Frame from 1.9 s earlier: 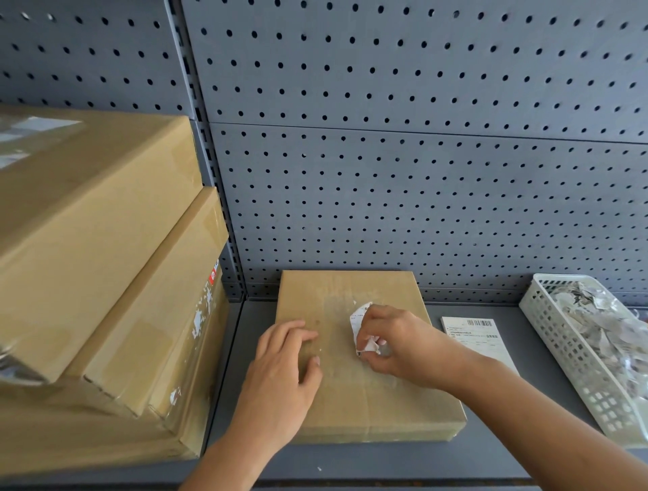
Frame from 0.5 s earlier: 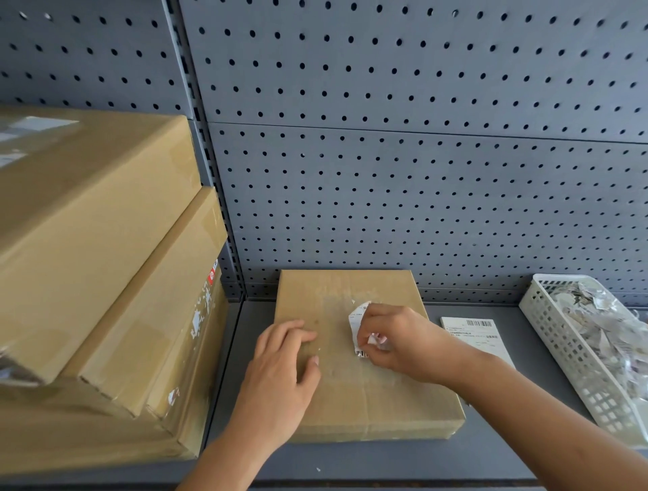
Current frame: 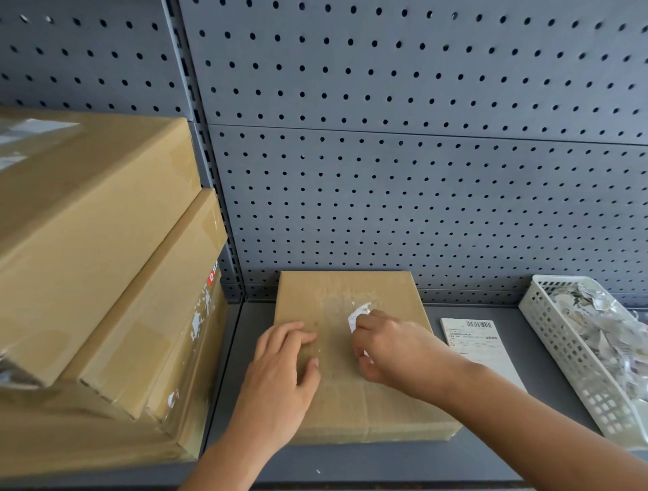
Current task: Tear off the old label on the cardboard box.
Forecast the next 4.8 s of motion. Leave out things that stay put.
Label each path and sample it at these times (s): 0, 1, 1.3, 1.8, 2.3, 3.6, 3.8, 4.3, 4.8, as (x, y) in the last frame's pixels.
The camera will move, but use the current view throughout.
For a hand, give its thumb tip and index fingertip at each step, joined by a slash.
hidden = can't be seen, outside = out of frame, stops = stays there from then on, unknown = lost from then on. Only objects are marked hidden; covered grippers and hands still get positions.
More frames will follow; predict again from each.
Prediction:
torn white label scrap: (358, 320) (362, 326) (359, 320) (363, 326) (363, 324) (433, 270) (487, 277) (644, 289) hidden
right hand: (372, 370)/(371, 365) (357, 349)/(353, 343) (366, 349)/(367, 355) (371, 332)/(371, 340) (363, 341)/(354, 331) (445, 271)/(430, 259) (480, 289)/(478, 266) outside (632, 340)/(633, 334)

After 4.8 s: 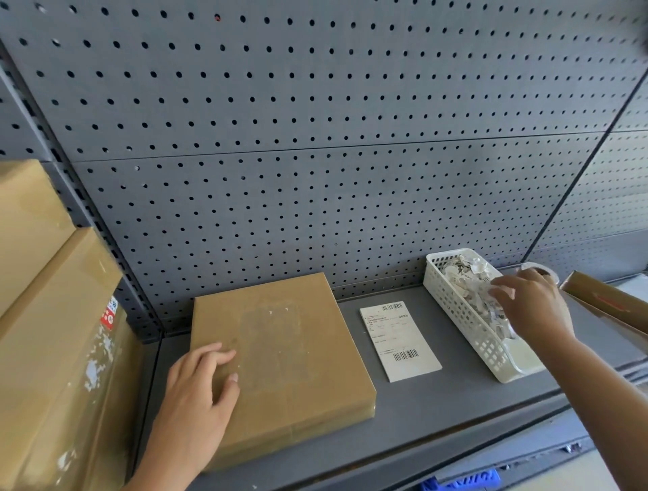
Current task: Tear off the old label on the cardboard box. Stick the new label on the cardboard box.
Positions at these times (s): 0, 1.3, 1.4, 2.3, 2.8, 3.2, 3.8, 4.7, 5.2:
white shipping label with barcodes: (399, 339) (392, 334) (394, 334) (402, 303) (417, 354) (420, 355) (412, 342) (418, 348) (413, 352)
left hand: (236, 371)/(239, 354) (234, 370)/(239, 349) (235, 368)/(239, 347) (369, 291)/(383, 301) (394, 308)/(405, 306) (381, 298)/(395, 309) (388, 307)/(387, 312) (388, 304)/(388, 315) (406, 291)/(412, 311)
right hand: (495, 292)/(496, 286) (401, 377)/(388, 353) (402, 371)/(392, 360) (416, 334)/(409, 333) (406, 309)/(398, 294) (399, 308)/(391, 293) (406, 306)/(392, 297) (402, 310)/(401, 312) (419, 296)/(416, 294)

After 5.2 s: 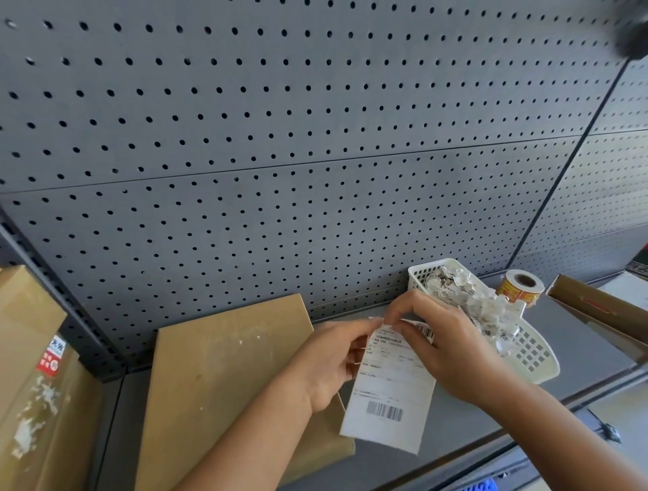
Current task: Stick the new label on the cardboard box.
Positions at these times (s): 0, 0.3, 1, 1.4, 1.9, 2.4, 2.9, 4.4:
white shipping label with barcodes: (392, 386) (383, 347) (417, 283) (391, 293) (326, 337) (251, 363) (245, 376) (247, 379)
translucent label backing paper: hidden (414, 372) (378, 404) (357, 286) (351, 299) (345, 311) stops
left hand: (382, 316)/(391, 336) (377, 328)/(382, 335) (362, 339)/(360, 345) (336, 290)/(345, 311) (307, 313)/(313, 316) (209, 345)/(220, 345) (211, 363)/(215, 365) (220, 363)/(202, 326)
right hand: (396, 324)/(391, 323) (414, 302)/(407, 302) (478, 215)/(490, 206) (421, 249)/(420, 240) (329, 272)/(320, 263) (275, 337)/(274, 353) (262, 352)/(265, 335) (258, 360)/(260, 319)

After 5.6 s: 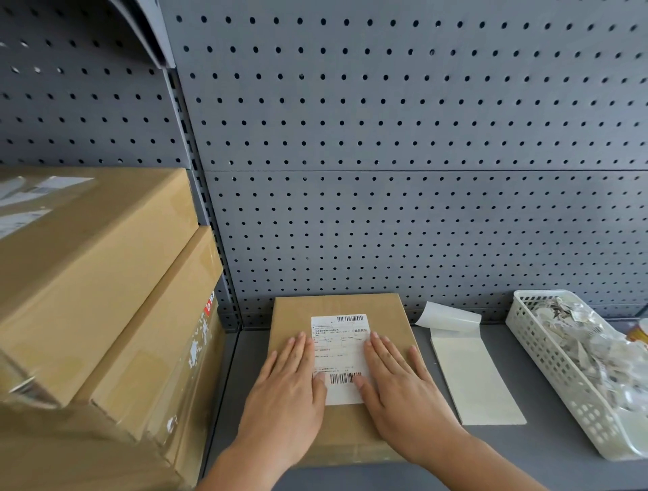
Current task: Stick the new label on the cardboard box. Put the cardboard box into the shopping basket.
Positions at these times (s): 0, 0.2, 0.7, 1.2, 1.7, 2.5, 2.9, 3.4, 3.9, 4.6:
flat brown cardboard box: (346, 368) (346, 368) (346, 368) (346, 368) (353, 364) (627, 444) outside hidden hidden outside
white shipping label with barcodes: (341, 357) (344, 356) (344, 356) (344, 356) (355, 354) (640, 439) outside hidden hidden outside
left hand: (320, 376)/(311, 323) (336, 395)/(340, 349) (321, 438)/(320, 408) (283, 377)/(247, 348) (302, 387)/(294, 365) (535, 457)/(528, 408) outside outside outside outside
right hand: (364, 379)/(367, 329) (353, 399)/(351, 373) (368, 418)/(371, 391) (413, 379)/(434, 341) (414, 386)/(414, 362) outside outside unknown

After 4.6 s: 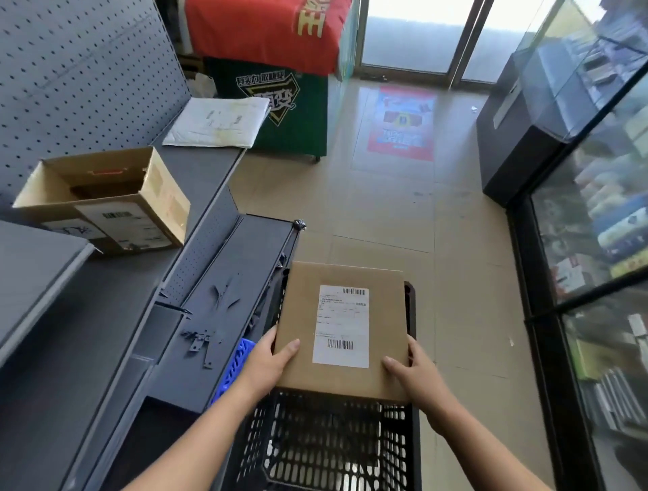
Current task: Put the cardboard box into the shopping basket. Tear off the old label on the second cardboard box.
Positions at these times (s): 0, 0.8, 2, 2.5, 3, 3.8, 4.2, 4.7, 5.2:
flat brown cardboard box: (343, 328) (337, 345) (338, 349) (334, 357) (334, 357) hidden hidden hidden hidden
white shipping label with barcodes: (342, 325) (336, 344) (338, 349) (336, 356) (336, 356) hidden hidden hidden hidden
left hand: (299, 338)/(293, 324) (303, 354)/(295, 343) (310, 346)/(299, 330) (295, 301)/(294, 286) (139, 300)/(137, 276) unknown
right hand: (384, 362)/(391, 337) (365, 364)/(368, 357) (368, 369)/(372, 354) (361, 324)/(363, 306) (290, 301)/(288, 276) unknown

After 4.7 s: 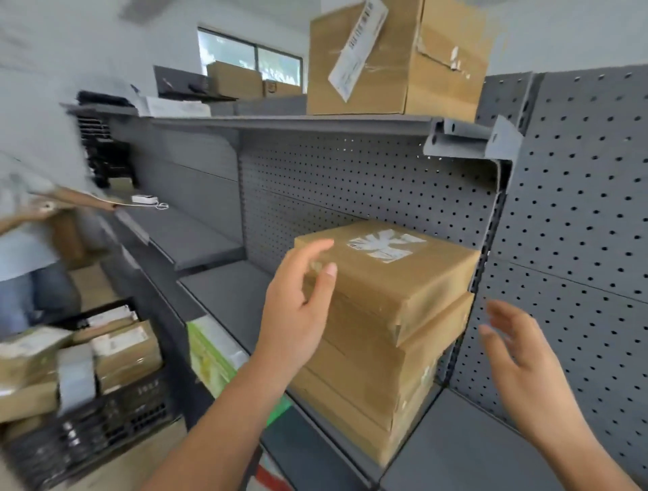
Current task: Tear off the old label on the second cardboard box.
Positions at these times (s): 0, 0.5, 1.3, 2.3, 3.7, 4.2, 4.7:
cardboard box with torn label: (387, 265) (387, 265) hidden (630, 411) outside stops

